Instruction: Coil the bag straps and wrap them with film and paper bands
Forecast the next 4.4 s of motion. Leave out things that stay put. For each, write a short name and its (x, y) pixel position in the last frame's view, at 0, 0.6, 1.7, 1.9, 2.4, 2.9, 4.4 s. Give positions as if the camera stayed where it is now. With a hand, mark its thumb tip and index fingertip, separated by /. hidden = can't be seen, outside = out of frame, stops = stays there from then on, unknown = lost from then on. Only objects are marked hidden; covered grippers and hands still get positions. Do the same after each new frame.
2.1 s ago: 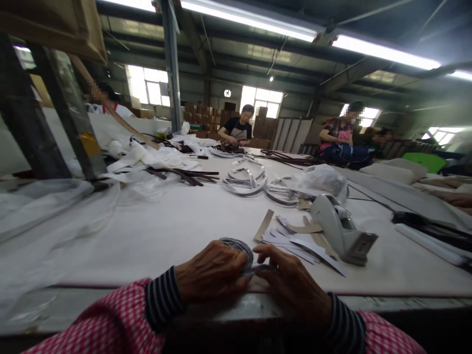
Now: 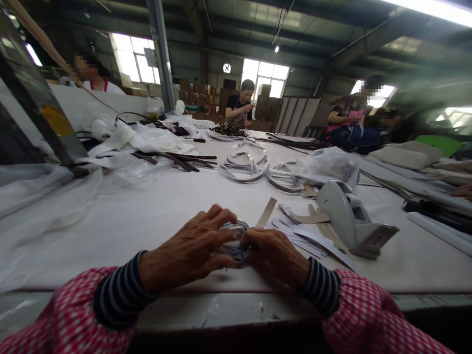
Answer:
coiled grey bag strap: (235, 243) (241, 234) (238, 230) stops
tan and white paper band: (308, 218) (308, 218) (316, 220) (317, 224) (266, 246) (261, 240) (241, 231)
left hand: (237, 260)/(243, 246) (246, 254)/(237, 253) (234, 216)/(239, 218) (233, 215)/(241, 216) (234, 217)/(242, 218) (235, 218)/(243, 219) (238, 223)/(239, 228)
right hand: (244, 255)/(243, 252) (281, 252)/(273, 226) (327, 236)/(325, 242) (327, 229)/(327, 237) (268, 246)/(289, 260) (273, 246)/(288, 259) (248, 224)/(248, 231)

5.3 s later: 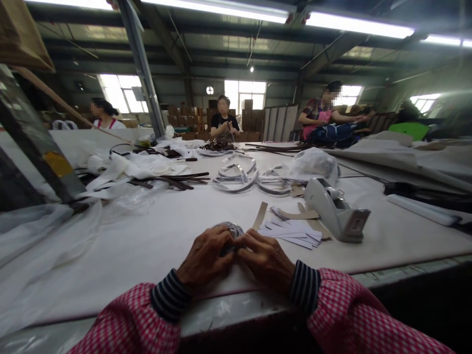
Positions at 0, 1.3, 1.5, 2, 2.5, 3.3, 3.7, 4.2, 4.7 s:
tan and white paper band: hidden hidden hidden hidden (250, 249) (240, 248) (234, 248) stops
left hand: (236, 252)/(235, 253) (232, 249)/(231, 230) (235, 247)/(231, 233) (236, 245)/(225, 234) (240, 250)/(238, 246) (234, 244)/(230, 248) stops
right hand: (238, 255)/(238, 260) (238, 243)/(234, 244) (238, 244)/(236, 236) (234, 246)/(232, 243) (235, 247)/(237, 245) (232, 246)/(233, 255) (245, 256)/(231, 253) (235, 250)/(238, 246) (233, 249)/(235, 245)

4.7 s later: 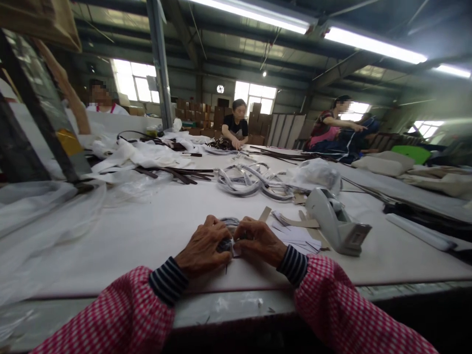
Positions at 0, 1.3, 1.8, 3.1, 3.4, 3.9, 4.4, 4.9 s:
coiled grey bag strap: (229, 232) (230, 224) (231, 225) (230, 223) (222, 221) (223, 217) (215, 210) (225, 218)
tan and white paper band: (235, 248) (234, 227) (236, 232) (235, 227) (229, 219) (229, 216) (220, 209) (230, 219)
left hand: (230, 252)/(232, 246) (234, 233)/(227, 233) (235, 238)/(230, 238) (234, 233)/(228, 234) (228, 223)/(224, 228) (228, 218)/(224, 226) (218, 214)/(215, 219) (228, 224)/(224, 227)
right hand: (235, 247)/(237, 243) (360, 219)/(363, 231) (367, 219)/(364, 220) (294, 235)/(299, 249) (229, 221)/(233, 233) (232, 221)/(236, 231) (227, 233)/(233, 245) (233, 220)/(234, 231)

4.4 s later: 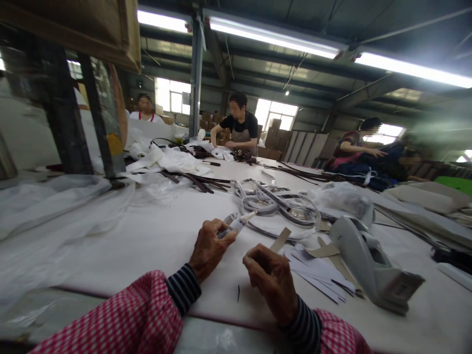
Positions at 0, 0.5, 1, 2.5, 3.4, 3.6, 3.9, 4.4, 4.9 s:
coiled grey bag strap: (232, 225) (241, 236) stops
tan and white paper band: (237, 225) (247, 237) stops
left hand: (236, 230)/(231, 235) (245, 243)/(240, 245) (245, 243)/(239, 246) (246, 245)/(239, 248) stops
right hand: (245, 255)/(250, 270) (252, 241)/(252, 253) (252, 239)/(254, 253) (250, 239)/(254, 256) (250, 239)/(254, 256) (250, 240)/(254, 256) (250, 240)/(254, 256) (250, 243)/(255, 255) (251, 244)/(256, 258)

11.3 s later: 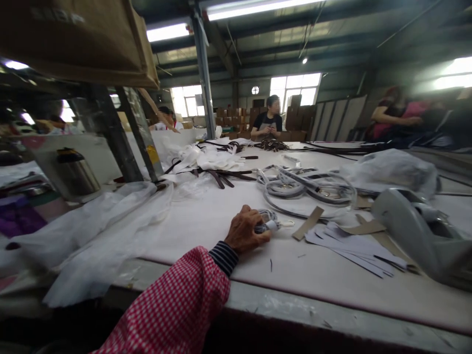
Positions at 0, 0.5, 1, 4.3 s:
coiled grey bag strap: (266, 221) (266, 222) (261, 212) hidden
tan and white paper band: (271, 226) (271, 226) (265, 211) hidden
left hand: (268, 232)/(264, 231) (270, 235)/(265, 231) (264, 215)/(261, 220) (243, 260)/(245, 247)

